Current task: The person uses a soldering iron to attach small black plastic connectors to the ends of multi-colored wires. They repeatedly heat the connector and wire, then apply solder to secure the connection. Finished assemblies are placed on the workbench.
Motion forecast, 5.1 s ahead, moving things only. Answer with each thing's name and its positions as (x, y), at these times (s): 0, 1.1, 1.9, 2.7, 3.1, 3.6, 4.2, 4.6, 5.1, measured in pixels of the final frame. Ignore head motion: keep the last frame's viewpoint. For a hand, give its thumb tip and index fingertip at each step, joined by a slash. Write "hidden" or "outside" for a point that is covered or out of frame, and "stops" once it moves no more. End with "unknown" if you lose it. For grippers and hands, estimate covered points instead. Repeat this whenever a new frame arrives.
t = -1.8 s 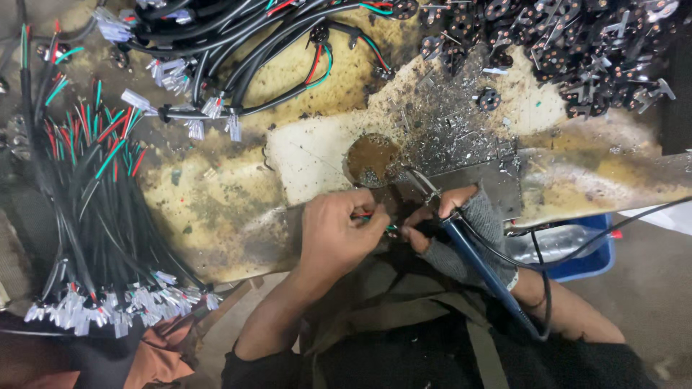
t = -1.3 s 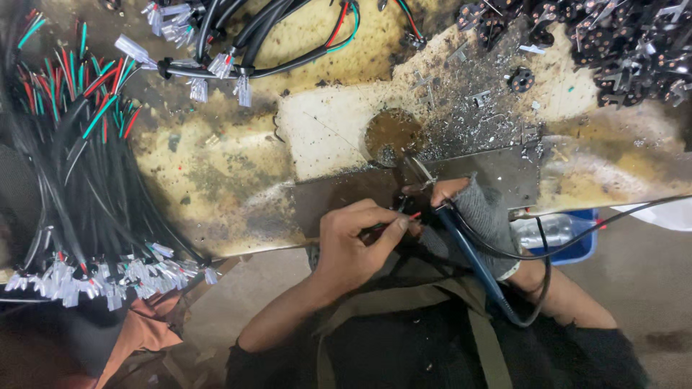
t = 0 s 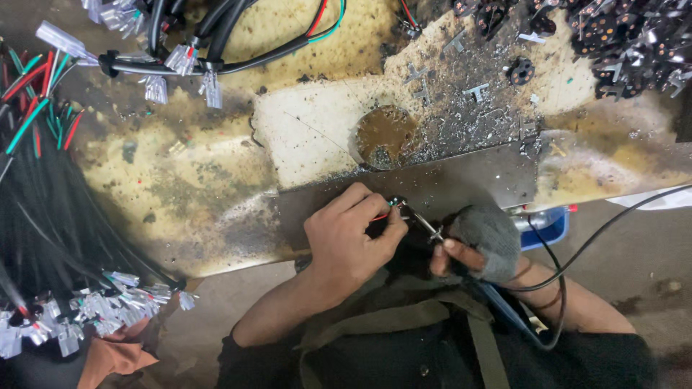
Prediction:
blue soldering iron: (481, 283) (486, 284) (492, 280) (554, 93) (525, 191) (480, 228) (494, 212) (476, 220) (468, 211)
black cable with red and green wires: (373, 220) (374, 221) (376, 222) (375, 214) (383, 211) (384, 208) (392, 210) (380, 202) hidden
small round black connector: (398, 204) (396, 205) (394, 206) (395, 198) (400, 193) (401, 196) (409, 191) (406, 188) hidden
small round black connector: hidden hidden hidden (523, 71) (459, 178) (446, 182) (431, 186) (430, 190) (409, 183)
left hand: (396, 210)/(383, 217) (397, 213)/(380, 218) (397, 213)/(380, 218) (393, 202)/(378, 212) (400, 201)/(384, 206) (401, 200)/(384, 204) (409, 200)/(395, 203) (400, 196)/(381, 195) (162, 158)/(62, 135)
right hand: (443, 252)/(447, 265) (453, 252)/(461, 250) (444, 242)/(448, 250) (541, 32)/(579, 19) (464, 179)/(508, 152) (468, 200)/(454, 164) (433, 189)/(480, 157) (420, 188)/(459, 172) (421, 184)/(444, 162)

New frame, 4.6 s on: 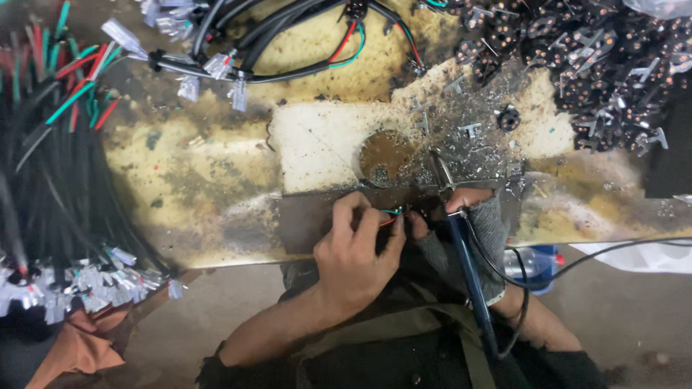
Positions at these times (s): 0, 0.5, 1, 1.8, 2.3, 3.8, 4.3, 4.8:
blue soldering iron: (464, 251) (458, 242) (451, 247) (486, 240) (476, 242) (441, 263) (479, 288) (486, 298)
black cable with red and green wires: hidden hidden outside (387, 237) (377, 237) (354, 208) (365, 236) (371, 229)
small round black connector: (424, 216) (405, 208) (396, 208) (396, 211) (396, 211) hidden (394, 223) (395, 223)
left hand: (395, 218)/(378, 215) (185, 152)/(107, 118) (44, 156)/(66, 139) (402, 248)/(390, 256) (401, 237)/(393, 224) (379, 203)/(361, 205) (390, 228)/(375, 231) (394, 228)/(380, 229)
right hand: (415, 215)/(452, 204) (416, 212)/(439, 194) (413, 212)/(436, 208) (417, 227)/(463, 200) (414, 220)/(455, 202) (417, 250)/(418, 235) (434, 243)/(447, 226) (440, 257)/(451, 267)

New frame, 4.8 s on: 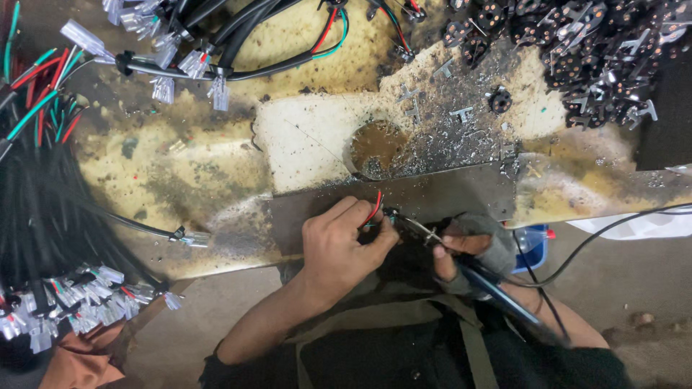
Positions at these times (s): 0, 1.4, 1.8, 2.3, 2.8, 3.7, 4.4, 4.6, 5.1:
blue soldering iron: (483, 281) (471, 292) (473, 284) (450, 236) (465, 249) (467, 237) (456, 240) (440, 250) (451, 261)
black cable with red and green wires: (365, 223) (369, 223) (370, 222) (371, 223) (375, 222) (383, 222) (369, 229) (346, 236) (343, 225)
small round black connector: (389, 214) (391, 215) (390, 215) (389, 220) (392, 222) (393, 217) (383, 217) (374, 221) (378, 234)
left hand: (388, 220)/(374, 221) (386, 220)/(373, 222) (387, 221)/(373, 222) (388, 227)/(371, 217) (387, 226)/(379, 214) (387, 226)/(385, 212) (376, 229)/(376, 219) (370, 214)/(367, 213) (373, 219)/(356, 226)
right hand: (435, 244)/(447, 253) (438, 259)/(441, 261) (440, 265)/(457, 241) (404, 215)/(423, 205) (406, 227)/(412, 219) (401, 211)/(435, 194) (393, 221)/(431, 201) (383, 214)/(412, 206) (395, 237)/(432, 219)

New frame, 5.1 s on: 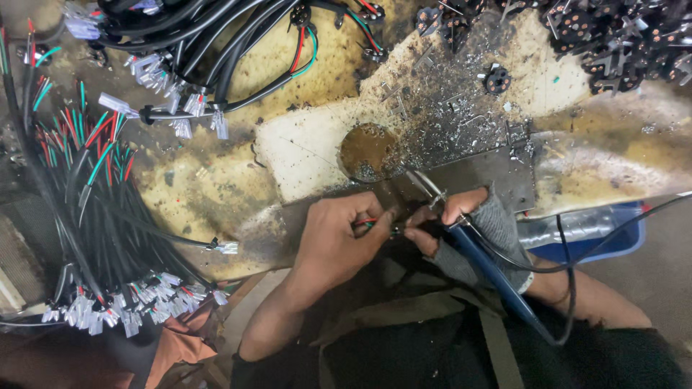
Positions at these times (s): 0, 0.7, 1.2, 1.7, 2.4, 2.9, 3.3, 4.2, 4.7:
blue soldering iron: (476, 254) (450, 264) (466, 256) (528, 284) (526, 285) (509, 293) (527, 289) (542, 191) (483, 236)
black cable with red and green wires: (360, 224) (382, 239) (374, 226) (384, 224) (390, 226) (389, 225) (389, 227) (391, 222) (387, 217)
small round black connector: (396, 230) (404, 210) (399, 224) (408, 214) (411, 215) (409, 212) (407, 214) (410, 208) (409, 207)
left hand: (389, 215)/(373, 223) (402, 228)/(402, 223) (394, 221)/(384, 220) (406, 222)/(391, 223) (409, 222)/(390, 227) (408, 220)/(392, 225) (406, 221)/(388, 228) (406, 214)/(391, 221) (404, 213)/(389, 218)
right hand: (415, 232)/(450, 211) (428, 245)/(426, 219) (440, 210)/(429, 223) (471, 237)/(479, 228) (468, 247)/(474, 250) (469, 245)/(467, 239) (470, 251)/(483, 260) (539, 137)/(537, 138) (482, 204)/(462, 175)

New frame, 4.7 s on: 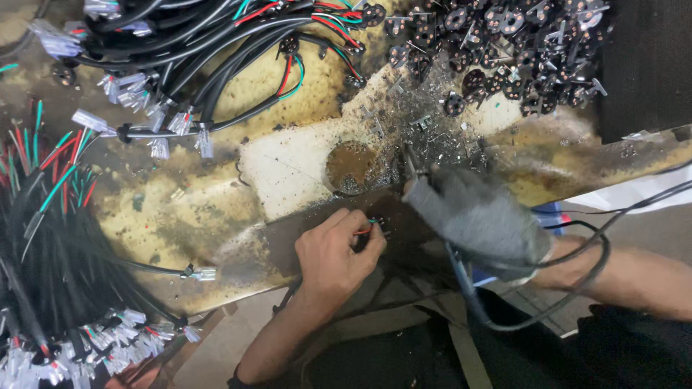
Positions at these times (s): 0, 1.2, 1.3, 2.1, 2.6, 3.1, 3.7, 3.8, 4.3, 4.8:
blue soldering iron: (448, 243) (427, 239) (426, 238) (440, 245) (460, 229) (443, 240) (449, 234) (448, 234) (452, 235) (451, 239)
black cable with red and green wires: (360, 234) (354, 229) (342, 240) (226, 87) stops
black cable with red and green wires: (103, 257) (103, 257) (103, 257) (64, 295) (380, 250) (356, 239) (364, 229) (364, 231) (370, 234) (346, 247)
small round black connector: (379, 224) (374, 220) (373, 221) (319, 9) stops
left hand: (377, 228)/(364, 234) (369, 227)/(357, 225) (359, 226)/(331, 206) (103, 283)/(90, 278) (378, 259)/(375, 254) (356, 243)/(358, 228) (371, 226)/(371, 222) (370, 228)/(370, 225) (375, 231)/(375, 235) (372, 235)/(364, 232)
right hand: (444, 215)/(425, 191) (402, 201)/(397, 206) (404, 211)/(402, 204) (389, 227)/(398, 206) (401, 229)/(426, 203) (386, 231)/(410, 208) (391, 221)/(418, 198) (392, 224)/(421, 200) (393, 232)/(419, 202) (389, 224)/(419, 200)

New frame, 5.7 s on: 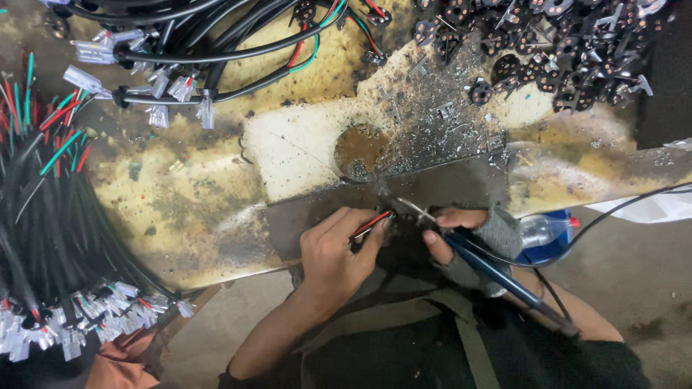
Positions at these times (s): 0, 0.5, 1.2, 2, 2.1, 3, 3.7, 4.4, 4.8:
blue soldering iron: (481, 265) (478, 282) (492, 287) (469, 242) (453, 243) (466, 242) (434, 253) (445, 255) (463, 285)
black cable with red and green wires: (357, 233) (364, 227) (369, 232) (368, 226) (367, 226) (341, 216) (371, 226) (365, 225) (370, 228)
small round black connector: (390, 219) (392, 222) (395, 226) (393, 224) (390, 224) (369, 201) (389, 219) (380, 221) (381, 218)
left hand: (384, 223)/(377, 220) (388, 221)/(376, 218) (393, 227)/(381, 220) (391, 226)/(376, 218) (392, 229)/(374, 221) (358, 192)/(351, 197) (377, 226)/(372, 219) (375, 227)/(369, 219) (381, 223)/(371, 223)
right hand: (426, 229)/(443, 221) (439, 245)/(445, 251) (450, 244)/(462, 258) (415, 218)/(432, 205) (402, 223)/(429, 208) (396, 218)/(415, 210) (414, 239)/(410, 221) (409, 231)/(400, 223) (428, 248)/(435, 247)

